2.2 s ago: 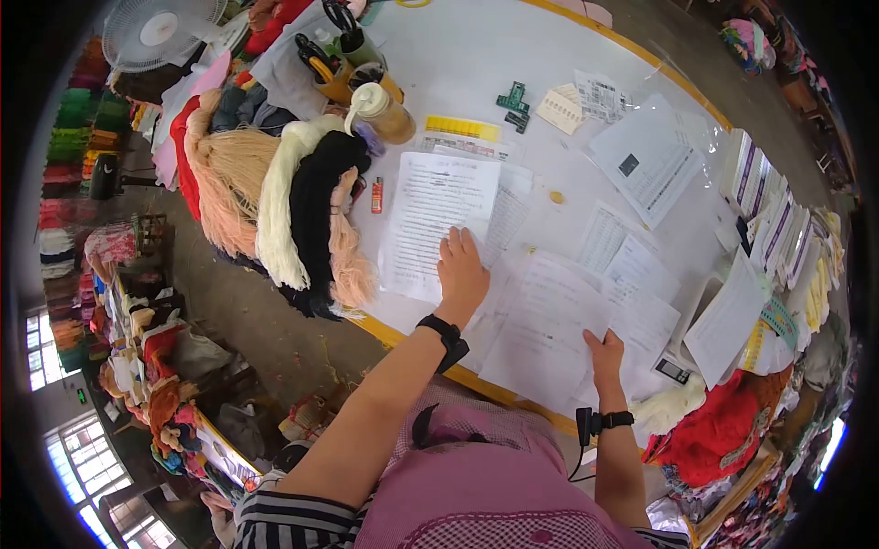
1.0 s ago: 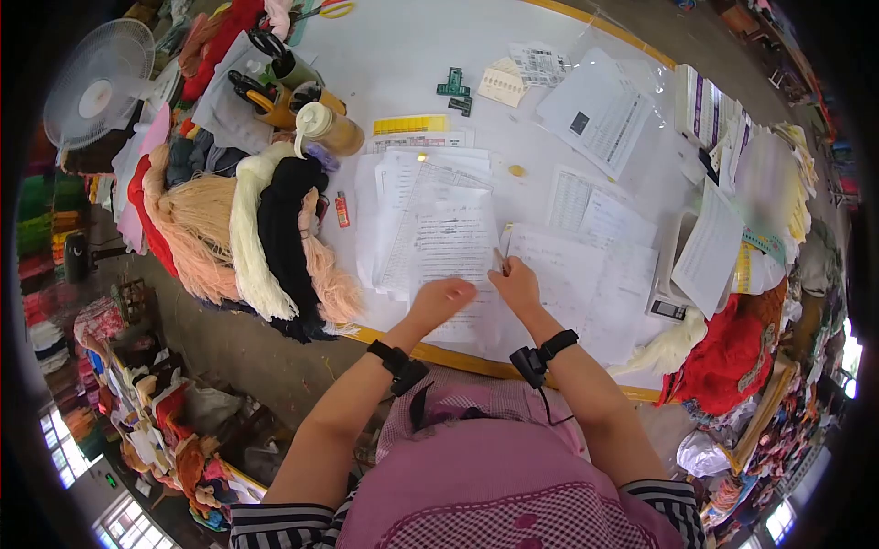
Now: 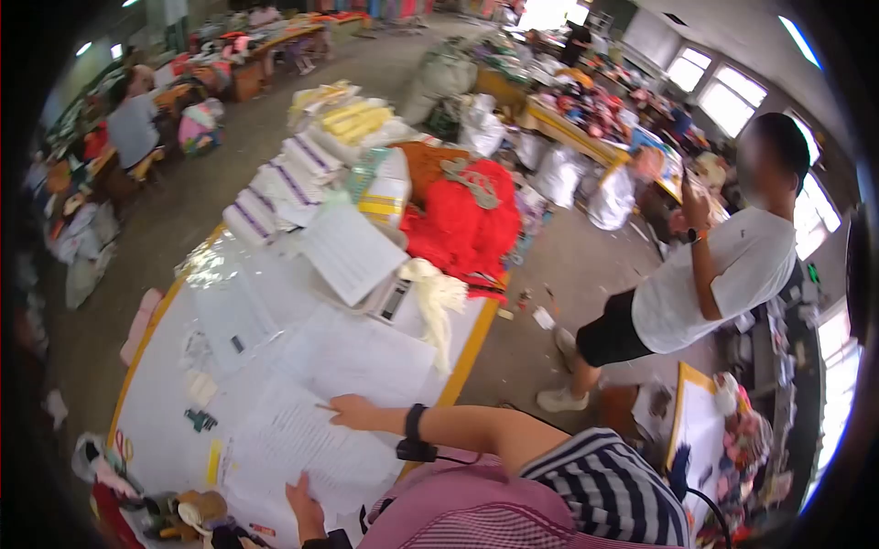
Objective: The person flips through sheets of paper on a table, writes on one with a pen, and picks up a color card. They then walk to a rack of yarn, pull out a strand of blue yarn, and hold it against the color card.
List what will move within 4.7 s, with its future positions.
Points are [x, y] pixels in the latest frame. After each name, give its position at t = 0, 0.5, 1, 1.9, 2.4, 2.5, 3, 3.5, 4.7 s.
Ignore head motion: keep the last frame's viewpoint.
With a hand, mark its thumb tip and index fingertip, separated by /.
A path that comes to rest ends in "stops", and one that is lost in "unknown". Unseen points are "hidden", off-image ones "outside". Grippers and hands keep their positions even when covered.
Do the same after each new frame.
stack of papers with handwritten top page: [302, 446] [307, 457] [314, 474] [324, 450] [337, 449] [340, 443] [317, 468] [292, 475] [271, 487]
slim brown pen: [325, 406] [320, 395] [331, 393] [353, 390] [352, 392] [356, 388] [323, 421] [295, 473] [273, 475]
left hand: [301, 474]/[296, 465] [303, 484]/[295, 476] [318, 504]/[310, 498] [326, 483]/[316, 477] [321, 488]/[322, 481] [318, 489]/[321, 482] [311, 490]/[306, 490] [296, 496]/[296, 492] [279, 506]/[270, 510]
right hand: [332, 424]/[333, 413] [322, 410]/[325, 412] [91, 386]/[65, 348] [352, 405]/[362, 403] [362, 410]/[365, 406] [364, 405]/[365, 403] [326, 430]/[330, 425] [299, 481]/[309, 477] [277, 476]/[265, 471]

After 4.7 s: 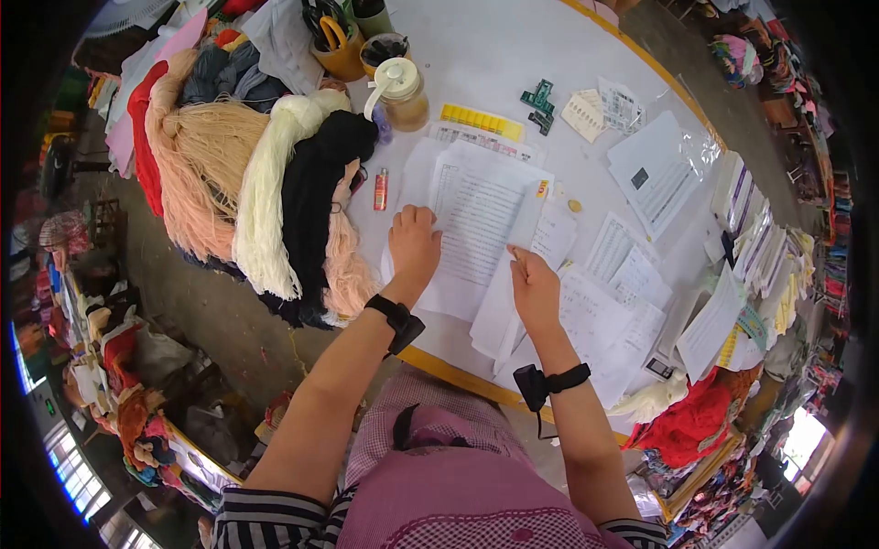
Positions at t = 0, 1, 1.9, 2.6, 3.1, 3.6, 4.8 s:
stack of papers with handwritten top page: [481, 236] [495, 246] [492, 241] [501, 239] [496, 237] stops
slim brown pen: [512, 253] [543, 262] [531, 259] [537, 255] [532, 256] [517, 258] [516, 246]
teal pen: hidden hidden hidden [484, 263] [487, 253] [375, 175] [375, 175]
left hand: [439, 233]/[431, 220] [456, 244]/[444, 245] [458, 245]/[452, 231] [454, 233]/[446, 210] [486, 261]/[473, 251] [440, 216]/[432, 203] [486, 264]/[486, 252]
right hand: [511, 261]/[515, 240] [539, 259]/[557, 227] [519, 260]/[535, 281] [531, 258]/[547, 239] [534, 263]/[533, 243] [518, 261]/[517, 250] [507, 254]/[509, 249]

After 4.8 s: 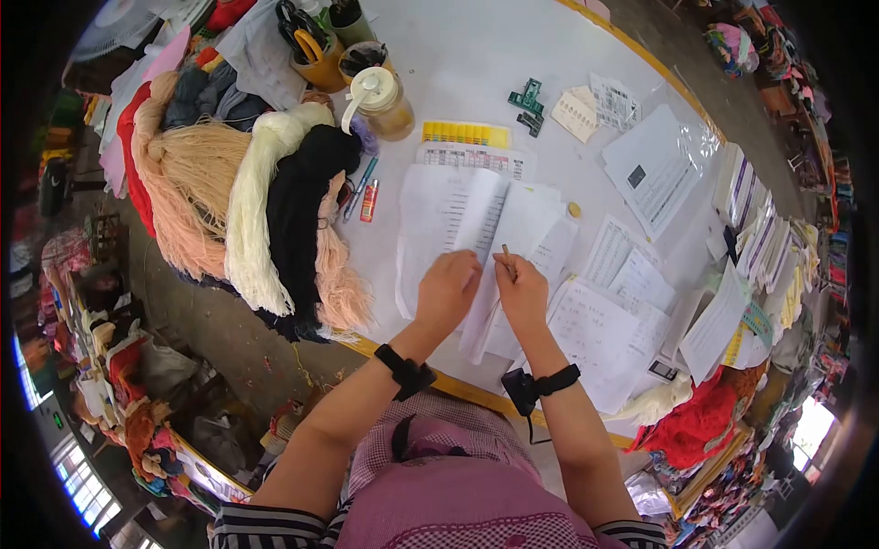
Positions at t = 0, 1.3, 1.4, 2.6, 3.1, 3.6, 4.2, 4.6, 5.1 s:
stack of papers with handwritten top page: [481, 247] [491, 260] [499, 263] [559, 282] [548, 290] [521, 285] [510, 255] [508, 251] [519, 253]
slim brown pen: [507, 255] [516, 270] [519, 271] [618, 302] [583, 289] [547, 278] [502, 258] [499, 251] [512, 247]
yellow color card: [466, 135] [466, 135] [466, 135] [466, 135] [466, 135] [466, 135] [466, 135] [466, 135] [512, 190]
left hand: [476, 275]/[475, 264] [422, 254]/[403, 232] [433, 260]/[421, 237] [440, 258]/[407, 222] [425, 244]/[411, 226] [426, 253]/[409, 237] [437, 207]/[416, 174] [430, 202]/[417, 172] [485, 240]/[483, 227]
right hand: [498, 264]/[500, 259] [516, 269]/[545, 229] [512, 274]/[524, 247] [595, 298]/[606, 311] [579, 294]/[604, 260] [545, 286]/[546, 271] [513, 269]/[510, 255] [509, 260]/[503, 248] [499, 249]/[509, 243]

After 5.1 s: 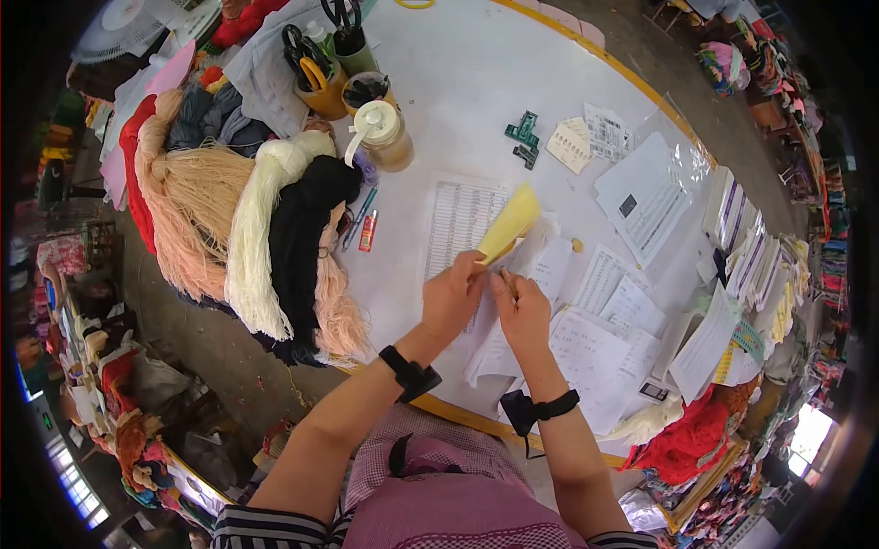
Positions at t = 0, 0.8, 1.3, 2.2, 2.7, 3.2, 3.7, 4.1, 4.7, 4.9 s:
stack of papers with handwritten top page: [514, 285] [523, 298] [531, 407] [519, 428] [507, 430] [499, 406] [491, 370] [422, 298] [452, 253] [437, 244]
slim brown pen: [507, 280] hidden hidden hidden hidden hidden hidden [534, 296] [506, 286] [513, 291]
yellow color card: [508, 225] [506, 254] [526, 363] [521, 375] [512, 383] [497, 344] [499, 313] hidden hidden hidden
left hand: [481, 274]/[479, 261] [474, 316]/[474, 291] [480, 400]/[494, 374] [470, 402]/[487, 380] [459, 384]/[472, 359] [457, 360]/[460, 330] [442, 350]/[451, 331] [384, 306]/[385, 293] [407, 255]/[409, 239] [393, 249]/[393, 233]
right hand: [494, 282]/[504, 276] [563, 306]/[604, 278] [590, 342]/[584, 330] [559, 345]/[557, 323] [546, 378]/[543, 362] [539, 360]/[542, 341] [542, 345]/[544, 336] [507, 307]/[520, 301] [506, 315]/[504, 286] [519, 308]/[517, 282]

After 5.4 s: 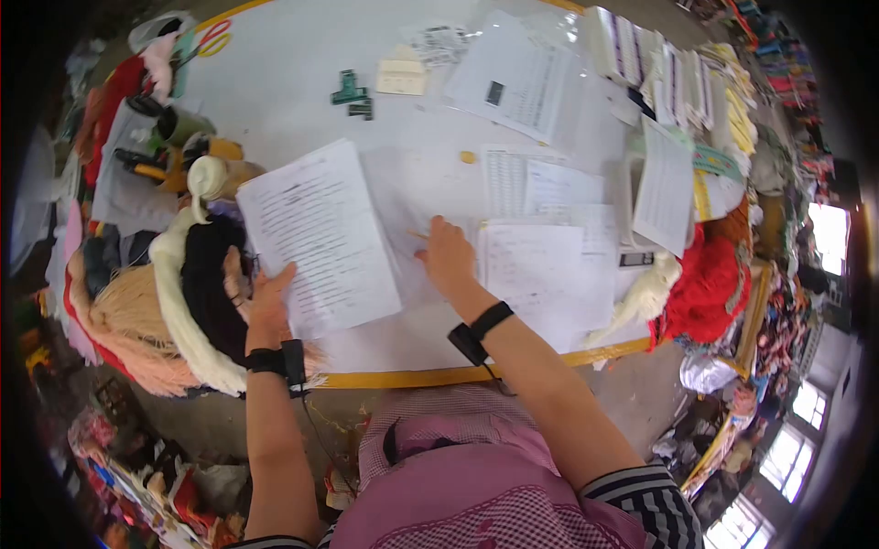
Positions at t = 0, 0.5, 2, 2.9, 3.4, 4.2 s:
stack of papers with handwritten top page: [320, 239] [318, 230] [301, 210] stops
handwritten note sheet: [533, 277] [533, 277] [525, 291] [548, 320] [546, 320] [535, 317]
slim brown pen: [418, 235] [473, 234] [578, 282] [599, 310] [595, 310] [586, 302]
printed table sheet: hidden [429, 195] [394, 271] [335, 221] stops
table sheet in clear plastic sleeve: hidden hidden [473, 285] [501, 263] [507, 264] [400, 276]
left hand: [293, 266]/[289, 249] [291, 256]/[285, 246] [342, 304]/[328, 293] [494, 307]/[494, 295] [489, 302]/[490, 283] [365, 288]/[351, 277]
right hand: [422, 256]/[434, 233] [467, 240]/[475, 236] [564, 293]/[581, 289] [585, 317]/[591, 316] [582, 317]/[593, 320] [573, 310]/[576, 309]

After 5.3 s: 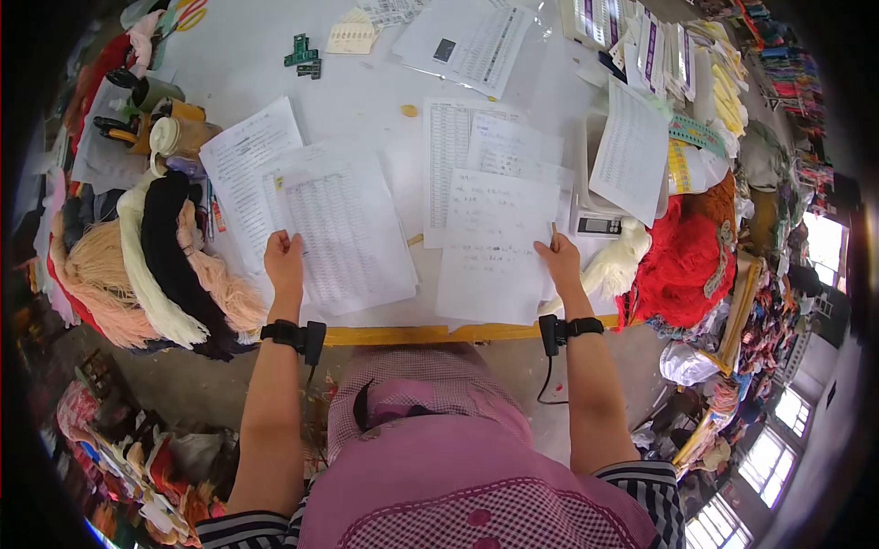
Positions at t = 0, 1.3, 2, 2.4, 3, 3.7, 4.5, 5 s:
stack of papers with handwritten top page: [247, 165] [247, 165] [247, 165] [247, 165] [247, 165] [271, 186] [264, 183] [266, 177]
handwritten note sheet: [497, 247] [504, 248] [499, 226] stops
slim brown pen: [554, 235] [521, 263] [441, 246] [401, 219] [389, 205] [459, 211] [278, 214] [274, 201]
table sheet in clear plastic sleeve: [343, 231] [343, 229] [349, 239] [340, 238] [325, 230] [391, 237] [349, 206] [349, 206]
left hand: [297, 236]/[292, 237] [301, 235]/[294, 235] [308, 236]/[297, 239] [298, 228]/[297, 247] [279, 223]/[273, 219] [237, 199]/[225, 195] [237, 199]/[253, 200] [244, 195]/[250, 196]
right hand: [535, 244]/[548, 252] [524, 270]/[522, 254] [441, 252]/[443, 252] [388, 239]/[404, 239] [374, 220]/[392, 222] [446, 227]/[449, 220] [269, 223]/[281, 193] [275, 208]/[268, 186]

